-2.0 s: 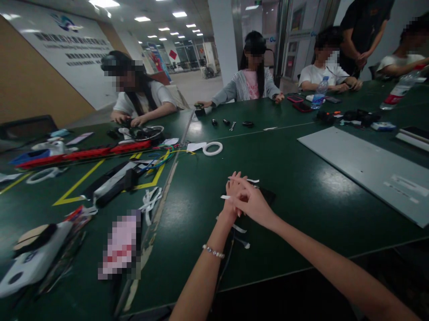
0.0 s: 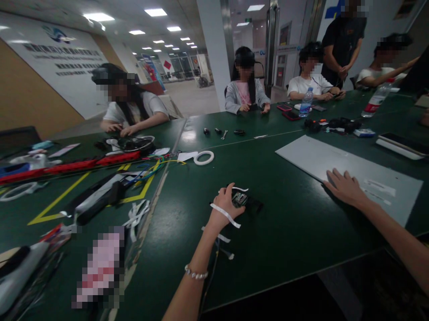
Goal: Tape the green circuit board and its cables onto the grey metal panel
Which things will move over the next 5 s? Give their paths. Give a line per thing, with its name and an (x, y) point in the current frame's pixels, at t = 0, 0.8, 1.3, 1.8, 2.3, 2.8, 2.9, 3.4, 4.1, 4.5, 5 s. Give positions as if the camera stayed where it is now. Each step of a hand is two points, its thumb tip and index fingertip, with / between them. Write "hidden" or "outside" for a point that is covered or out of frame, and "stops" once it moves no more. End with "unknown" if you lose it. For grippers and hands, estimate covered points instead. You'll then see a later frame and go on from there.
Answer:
grey metal panel: (347, 174) (325, 181) (298, 181) (278, 184) (271, 186) (269, 191) (270, 194) (270, 194) (270, 194) (270, 194) (268, 180)
green circuit board in black bracket with cables: (241, 200) (237, 204) (235, 201) (241, 193) (253, 179) (256, 180) (258, 181) (268, 189) (263, 185) stops
white tape strip: (226, 214) (229, 225) (222, 233) (228, 227) (242, 206) (245, 205) (247, 204) (252, 207) (176, 260) (180, 260) (180, 262)
white tape strip: (223, 238) (205, 232) (200, 225) (207, 214) (224, 193) (228, 192) (230, 190) (239, 192) (240, 185) stops
left hand: (243, 207)/(235, 184) (239, 206)/(240, 195) (236, 209)/(240, 195) (244, 205)/(250, 192) (256, 191)/(261, 180) (258, 193)/(265, 183) (260, 193)/(267, 183) (266, 198)/(273, 187) (207, 236)/(208, 216) (207, 237)/(204, 213) (205, 235)/(204, 216)
right hand: (326, 183)/(328, 173) (312, 196)/(308, 181) (294, 202)/(287, 184) (278, 207)/(270, 189) (277, 214)/(267, 196) (283, 209)/(275, 203) (287, 197)/(280, 195) (286, 198)/(279, 189) (284, 221)/(274, 200) (285, 223)/(273, 203) (282, 201)/(273, 190)

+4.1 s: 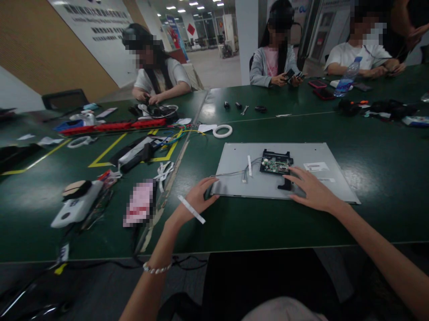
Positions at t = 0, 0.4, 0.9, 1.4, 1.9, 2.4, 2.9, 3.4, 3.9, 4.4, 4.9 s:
grey metal panel: (283, 171) (282, 170) (282, 156) (284, 153) (284, 154) (284, 154) (284, 155) (279, 161) (272, 174) (267, 167) (267, 167)
white tape strip: (191, 209) (194, 209) (193, 211) (199, 225) (207, 182) (179, 202) (215, 172) (212, 195) (193, 221) (222, 168) (220, 174)
white tape strip: (246, 158) (246, 158) (246, 158) (246, 158) (218, 167) (214, 173) (219, 148) (221, 161) (205, 171) (230, 137) (231, 147)
left hand: (217, 195)/(219, 180) (217, 197)/(216, 176) (216, 195)/(216, 179) (221, 204)/(224, 189) (216, 169)/(218, 169) (204, 181)/(208, 180) (229, 159)/(227, 157) (228, 175)/(225, 173) (210, 185)/(209, 183) (239, 150)/(235, 148) (233, 154)/(233, 157)
right hand: (291, 197)/(284, 177) (291, 199)/(283, 179) (292, 179)/(285, 167) (294, 176)/(286, 166) (295, 175)/(288, 165) (299, 180)/(289, 171) (332, 165)/(335, 154) (330, 171)/(332, 157) (309, 182)/(309, 162) (283, 179)/(282, 151) (282, 177)/(280, 153)

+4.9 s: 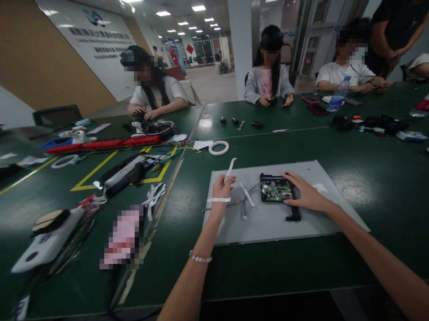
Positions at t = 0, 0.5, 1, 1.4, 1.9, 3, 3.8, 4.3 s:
green circuit board in black bracket with cables: (277, 190) (272, 194) stops
white tape strip: (219, 200) (225, 201) (215, 197) (210, 196) (215, 198) (232, 212) (238, 210) (241, 194)
white tape strip: (230, 169) (231, 171) (225, 169) (224, 169) (229, 170) (266, 181) (270, 192) (269, 186)
white tape strip: (247, 194) (247, 194) (247, 194) (242, 197) (245, 197) (292, 173) (285, 176) (282, 178)
left hand: (233, 177)/(233, 179) (237, 189)/(232, 183) (235, 184)/(227, 179) (235, 182)/(226, 178) (239, 184)/(230, 180) (256, 185)/(254, 194) (259, 189)/(254, 200) (259, 177)/(254, 184)
right hand: (287, 201)/(282, 174) (281, 205)/(277, 180) (282, 205)/(277, 179) (279, 206)/(273, 179) (278, 203)/(275, 175) (291, 177)/(285, 176) (282, 190)/(281, 188) (284, 194)/(279, 192)

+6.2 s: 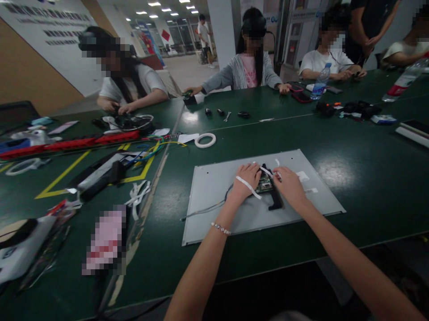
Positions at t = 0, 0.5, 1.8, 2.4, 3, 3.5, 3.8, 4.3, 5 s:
white tape strip: (248, 186) (248, 186) (237, 193) (245, 198) (259, 207) (256, 204) (250, 201) (248, 201) (239, 192)
white tape strip: (278, 163) (280, 166) (274, 186) (277, 196) (279, 196) (279, 195) (278, 197) (276, 200) (278, 211)
left hand: (260, 172)/(261, 166) (260, 173)/(261, 167) (266, 186)/(263, 192) (270, 192)/(268, 198) (268, 197)/(265, 200) (267, 198)/(259, 201) (263, 200)/(256, 204) (262, 201)/(256, 208) (250, 183)/(247, 191)
right hand: (276, 176)/(272, 173) (275, 178)/(278, 175) (279, 184)/(275, 183) (278, 190)/(276, 193) (282, 191)/(280, 191) (285, 191)/(285, 189) (288, 189)/(287, 188) (286, 182)/(283, 181) (260, 202)/(257, 203)

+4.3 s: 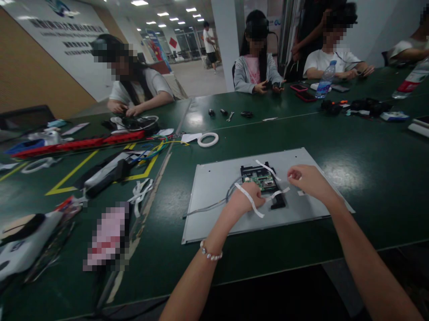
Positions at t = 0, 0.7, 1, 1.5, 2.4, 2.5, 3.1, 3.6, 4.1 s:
white tape strip: (249, 199) (239, 188) (278, 183) (231, 182) (227, 184) (228, 185) (232, 190) stops
white tape strip: (277, 193) (278, 205) (279, 210) stops
left hand: (264, 199)/(258, 207) (251, 181)/(248, 188) (231, 180)/(230, 182) (226, 196)/(230, 190) (224, 199)/(235, 186) (225, 197)/(233, 184) (236, 197)/(233, 179) (227, 187)/(222, 175) (208, 185)/(209, 178)
right hand: (289, 180)/(286, 179) (261, 199)/(258, 199) (270, 182)/(265, 180) (244, 189)/(242, 190) (235, 203)/(234, 201) (234, 209)/(234, 203) (240, 231)/(236, 212) (303, 226)/(288, 193) (311, 225)/(298, 195)

